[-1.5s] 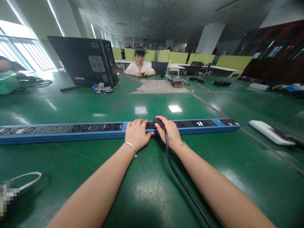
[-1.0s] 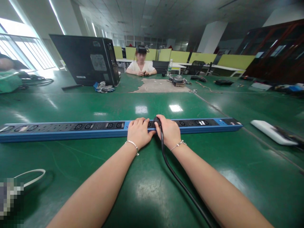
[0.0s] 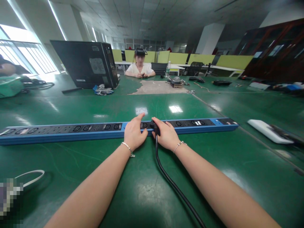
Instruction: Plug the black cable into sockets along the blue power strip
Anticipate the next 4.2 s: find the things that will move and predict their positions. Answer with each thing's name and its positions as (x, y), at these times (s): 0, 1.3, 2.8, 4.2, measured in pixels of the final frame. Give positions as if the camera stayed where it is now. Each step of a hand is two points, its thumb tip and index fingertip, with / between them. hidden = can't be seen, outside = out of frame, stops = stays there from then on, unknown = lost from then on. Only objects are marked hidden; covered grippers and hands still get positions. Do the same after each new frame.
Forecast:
black power cable with plug: (155, 127) (157, 129) (126, 125) (98, 117)
left hand: (146, 130)/(147, 114) (155, 127)/(159, 123) (128, 125)/(130, 121) (102, 119)/(100, 113)

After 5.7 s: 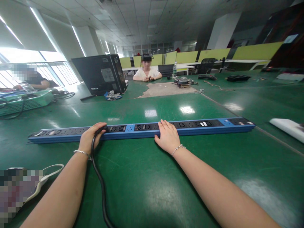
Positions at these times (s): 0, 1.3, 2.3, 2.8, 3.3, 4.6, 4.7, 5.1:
black power cable with plug: (104, 129) (100, 129) (104, 119) (125, 123) (128, 126) (126, 129) stops
left hand: (105, 130)/(107, 125) (95, 126)/(99, 122) (104, 122)/(104, 116) (128, 124)/(126, 123) (132, 126)/(131, 125) (126, 134)/(127, 125) stops

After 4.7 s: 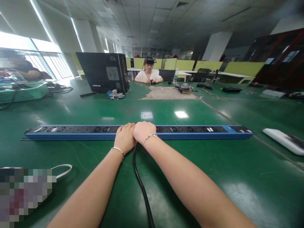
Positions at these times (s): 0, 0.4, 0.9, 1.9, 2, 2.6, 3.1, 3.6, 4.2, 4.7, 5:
black power cable with plug: (137, 130) (138, 131) (151, 111) (166, 126) (166, 125) (166, 128) (166, 128) (167, 127) (205, 125) (201, 126) (200, 127)
left hand: (135, 134)/(137, 126) (136, 133)/(137, 126) (144, 135)/(137, 126) (144, 135)/(138, 126) (144, 135)/(138, 126) (144, 135)/(137, 126) (153, 141)/(153, 129) stops
right hand: (136, 128)/(136, 129) (138, 128)/(138, 130) (152, 110)/(150, 110) (166, 124)/(166, 125) (166, 123)/(166, 125) (166, 127)/(166, 126) (165, 127)/(165, 126) (169, 122)/(168, 121) (205, 123)/(203, 124) (201, 126)/(200, 126) (199, 127)/(199, 127)

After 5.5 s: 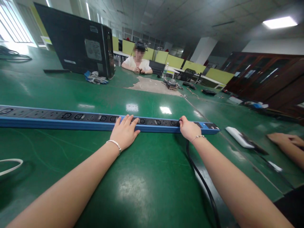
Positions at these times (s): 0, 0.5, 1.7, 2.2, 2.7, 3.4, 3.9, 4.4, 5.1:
black power cable with plug: (181, 122) (183, 122) (200, 124) (201, 123) (229, 108) (207, 123) stops
left hand: (140, 130)/(139, 118) (155, 126)/(151, 118) stops
right hand: (181, 121)/(181, 121) (183, 119)/(183, 119) (200, 123)/(199, 123) (200, 123)/(198, 122) (230, 108)/(226, 108) (207, 123)/(205, 122) (205, 123)/(203, 123) (205, 123)/(204, 123) (210, 121)/(207, 121)

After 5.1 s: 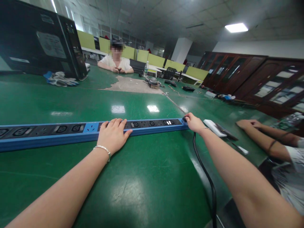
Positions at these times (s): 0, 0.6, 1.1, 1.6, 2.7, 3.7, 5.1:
black power cable with plug: (186, 118) (181, 119) (180, 118) (180, 119) (179, 120) (179, 120) (160, 119)
right hand: (188, 116)/(186, 116) (182, 117)/(180, 117) (181, 116)/(180, 117) (181, 117)/(180, 117) (178, 119)/(178, 118) (179, 118)/(178, 118) (161, 116)/(160, 117)

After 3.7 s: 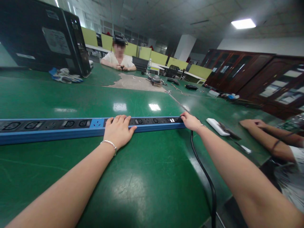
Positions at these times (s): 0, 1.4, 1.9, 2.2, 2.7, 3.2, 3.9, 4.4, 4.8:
black power cable with plug: (181, 118) (164, 117) (164, 119) (164, 118) (163, 119) (169, 109) (133, 118) stops
left hand: (136, 126)/(131, 118) (136, 126)/(131, 118) (136, 127)/(132, 118) (136, 127)/(131, 118) (127, 129)/(117, 117) stops
right hand: (182, 117)/(181, 117) (164, 115)/(164, 115) (163, 118)/(163, 118) (162, 118)/(162, 118) (163, 117)/(162, 118) (171, 107)/(169, 107) (133, 115)/(132, 116) (131, 118)/(130, 118) unknown

